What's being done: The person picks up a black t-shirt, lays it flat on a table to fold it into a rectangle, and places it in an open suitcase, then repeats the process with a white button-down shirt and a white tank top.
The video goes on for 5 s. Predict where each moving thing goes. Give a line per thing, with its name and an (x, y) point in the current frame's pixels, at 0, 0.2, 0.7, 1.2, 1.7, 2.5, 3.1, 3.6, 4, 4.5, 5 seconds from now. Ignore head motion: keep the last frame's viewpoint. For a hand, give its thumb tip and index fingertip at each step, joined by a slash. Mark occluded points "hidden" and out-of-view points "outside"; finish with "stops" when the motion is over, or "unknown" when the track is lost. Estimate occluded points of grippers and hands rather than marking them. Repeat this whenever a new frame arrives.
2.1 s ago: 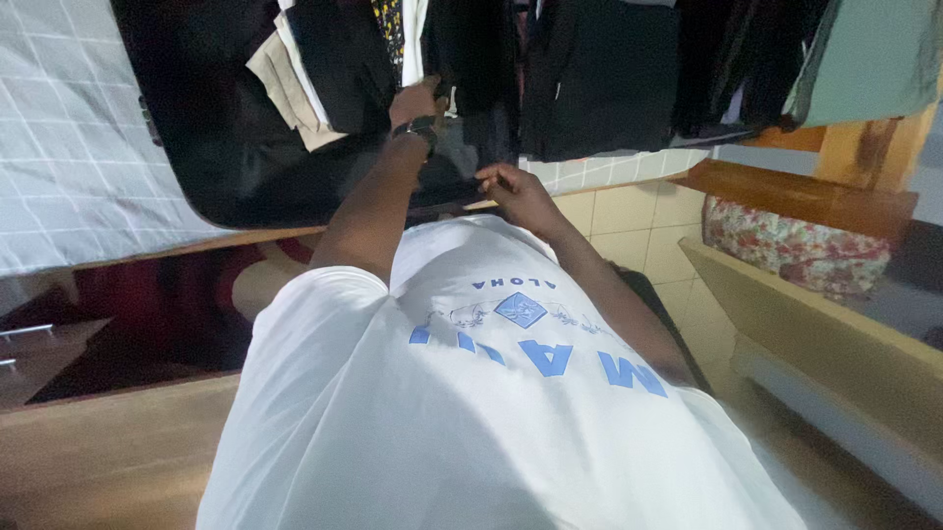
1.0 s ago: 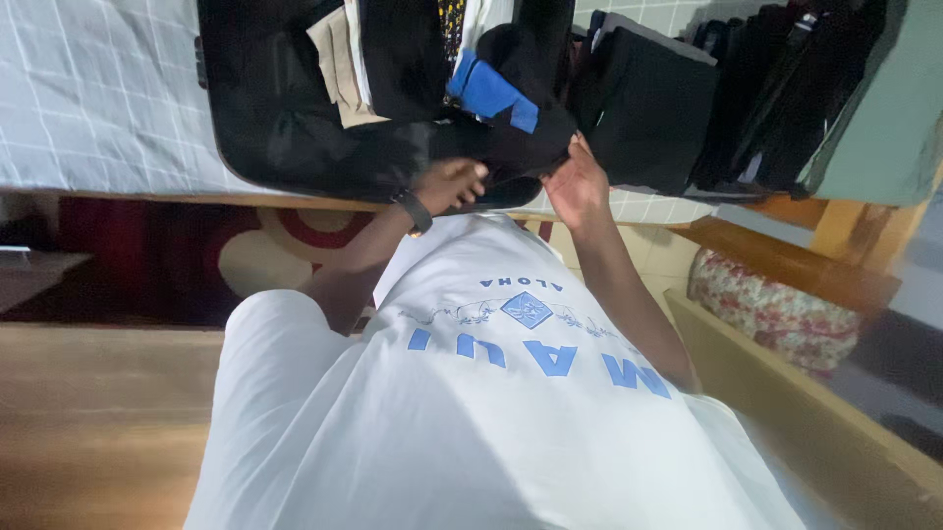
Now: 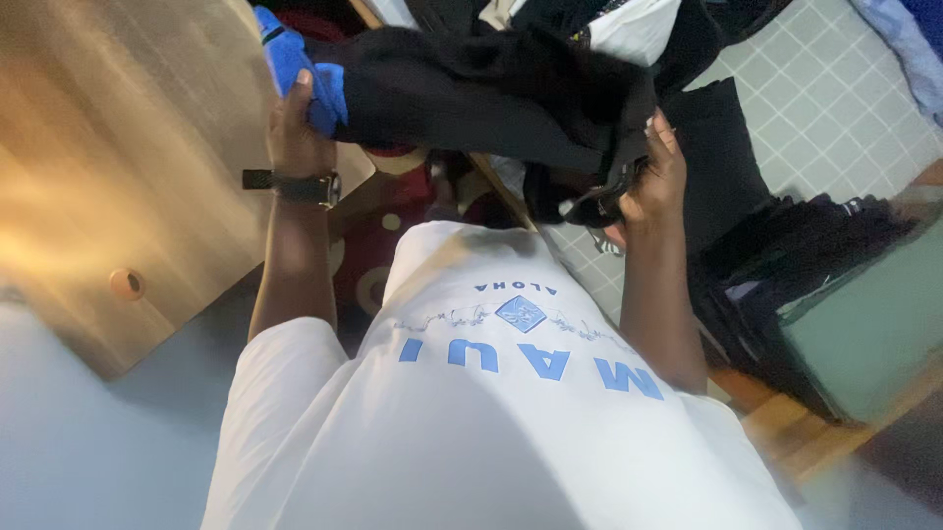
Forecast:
black t-shirt with blue print: (471, 97) (432, 130) (418, 191) (273, 250) (253, 296) (340, 248) (356, 243) (446, 298) (453, 224) outside (131, 120)
left hand: (299, 75)/(312, 67) (248, 91)/(266, 93) (385, 217)/(386, 189) (243, 226)/(255, 217) (236, 283)/(255, 250) (238, 202)/(241, 185) (213, 161)/(225, 152) (301, 177)/(329, 171) (334, 45)/(359, 42) (102, 61)/(115, 48) (79, 265)/(82, 257)
right hand: (647, 113)/(634, 86) (611, 132)/(589, 102) (437, 189)/(440, 190) (299, 258)/(314, 236) (260, 290)/(267, 278) (466, 266)/(460, 260) (528, 294)/(515, 277) (601, 367)/(602, 365) (598, 253)/(602, 252) (355, 29)/(341, 13) (282, 146)/(276, 141)

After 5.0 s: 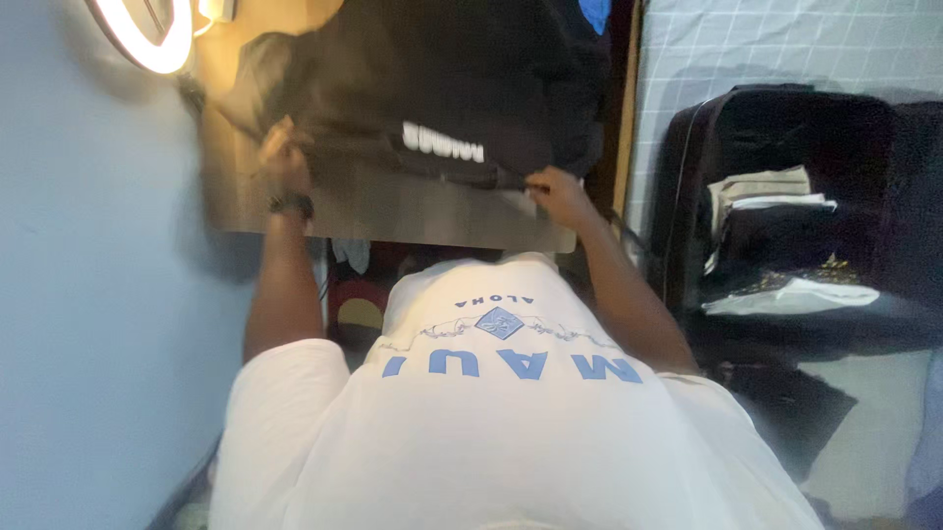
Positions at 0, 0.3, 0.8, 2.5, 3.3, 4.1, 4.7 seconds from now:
black t-shirt with blue print: (442, 81) (423, 104) (404, 77) outside outside (415, 44) (450, 84)
left hand: (289, 136)/(294, 131) (307, 201)/(305, 201) (325, 124)/(326, 117) unknown
right hand: (532, 194)/(529, 185) (511, 230)/(503, 226) (480, 158)/(484, 140) (429, 83)/(446, 38) (426, 80)/(444, 34) (466, 235)/(483, 212) (592, 200)/(591, 207)

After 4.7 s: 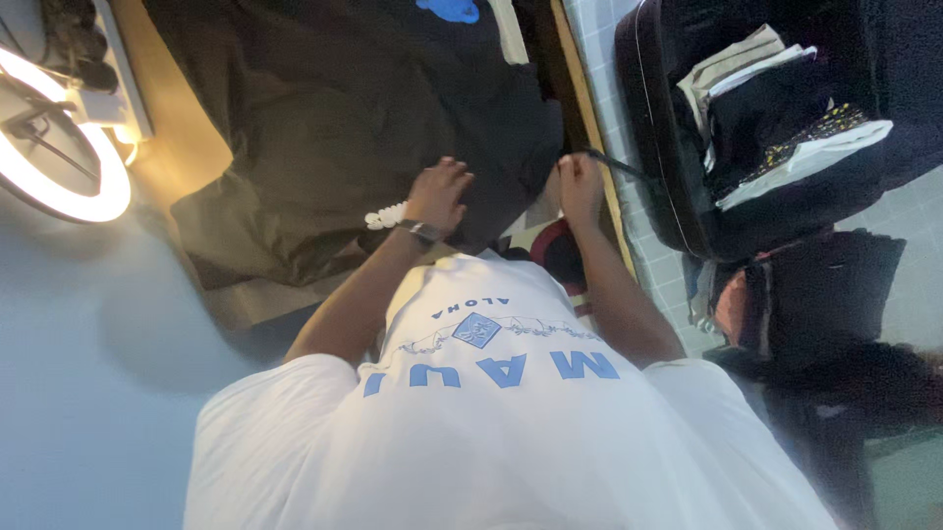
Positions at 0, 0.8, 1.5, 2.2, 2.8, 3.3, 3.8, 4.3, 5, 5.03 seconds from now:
black t-shirt with blue print: (376, 110) (383, 125) (375, 142) (372, 156) (377, 173) (345, 178) (324, 171) (321, 168) (337, 170) (338, 171)
left hand: (460, 208)/(464, 172) (518, 211)/(521, 177) (538, 214)/(547, 192) (500, 200)/(502, 195) (478, 224)/(478, 217) (267, 286)/(271, 286) (257, 260)/(286, 272) (227, 249)/(247, 245) (329, 249)/(318, 218) (328, 250)/(318, 222)
right hand: (561, 160)/(562, 166) (613, 109)/(610, 95) (516, 155)/(508, 150) (501, 106)/(503, 98) (478, 126)/(471, 125) (375, 207)/(371, 203) (307, 298)/(285, 280) (296, 296)/(286, 265) (316, 304)/(308, 291) (320, 303)/(314, 291)

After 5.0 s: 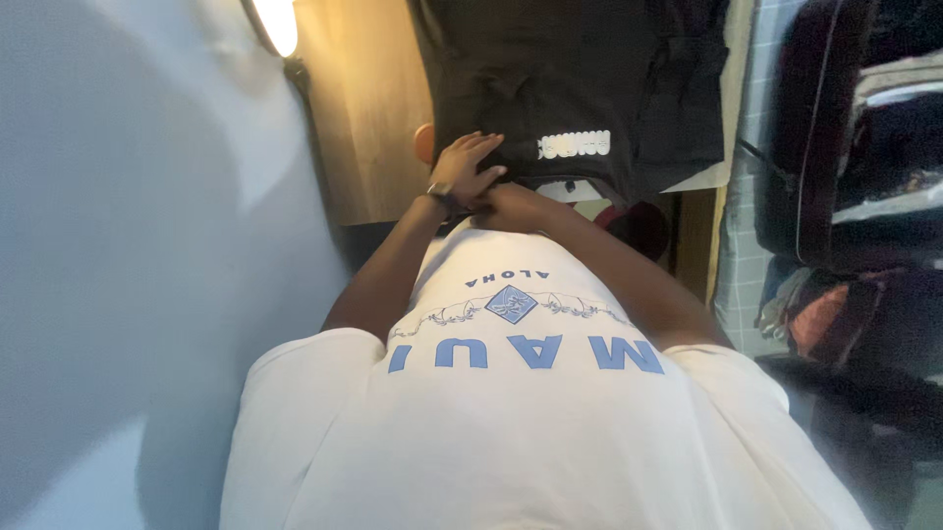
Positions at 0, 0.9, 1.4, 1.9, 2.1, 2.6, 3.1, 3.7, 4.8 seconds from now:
black t-shirt with blue print: (572, 74) (576, 47) (566, 30) outside outside (585, 56) (616, 59) (589, 124) (581, 119)
left hand: (500, 164)/(498, 130) (434, 89)/(426, 84) outside/(386, 2) outside outside (417, 103)/(412, 111) (401, 61)/(406, 75) (453, 146)/(436, 143) (435, 94)/(438, 93)
right hand: (479, 219)/(468, 205) (645, 75)/(635, 72) outside outside outside (753, 42)/(749, 69) (826, 31)/(820, 35) (729, 110)/(727, 116) (596, 112)/(595, 92)

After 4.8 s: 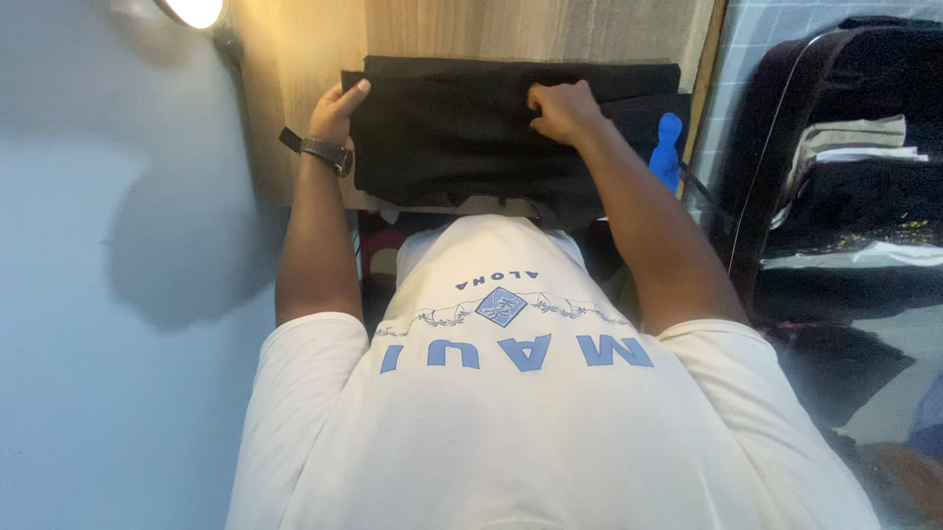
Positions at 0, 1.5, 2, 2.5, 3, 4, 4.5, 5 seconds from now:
black t-shirt with blue print: (508, 132) (522, 134) (523, 129) (529, 139) (524, 137) (548, 150) (578, 149) (556, 138)
left hand: (364, 83)/(371, 81) (576, 189)/(583, 164) (598, 199)/(610, 167) (603, 202)/(608, 172) (604, 206)/(609, 175) (667, 220)/(670, 207) (580, 161)/(570, 123) (506, 140)/(516, 121)
right hand: (533, 127)/(536, 106) (673, 112)/(681, 118) (684, 101)/(695, 101) (689, 111)/(693, 111) (700, 94)/(702, 95) (697, 152)/(670, 174) (718, 156)/(721, 159) (641, 156)/(647, 152)

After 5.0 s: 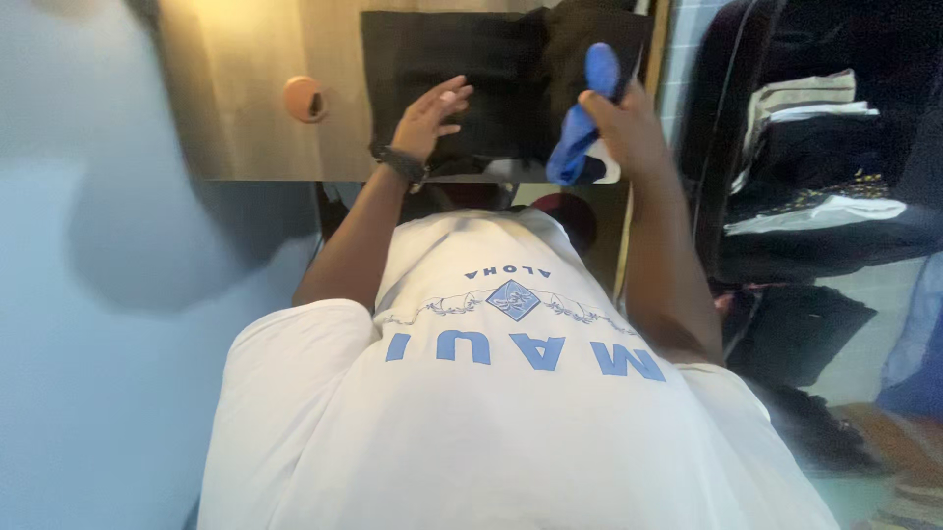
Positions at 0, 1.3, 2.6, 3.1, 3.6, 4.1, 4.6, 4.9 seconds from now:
black t-shirt with blue print: (501, 88) (456, 108) (477, 61) (474, 58) (476, 59) (471, 57) stops
left hand: (449, 93)/(461, 76) (409, 100)/(388, 66) (498, 130)/(500, 98) (506, 142)/(502, 99) (481, 112)/(488, 91) (489, 124)/(510, 106) (487, 131)/(497, 115) (487, 140)/(493, 134)
right hand: (587, 99)/(594, 97) (505, 137)/(507, 131) (522, 102)/(520, 107) (536, 103)/(541, 113) (545, 90)/(549, 88) (512, 83)/(510, 83) (510, 90)/(522, 108) (510, 86)/(510, 85)

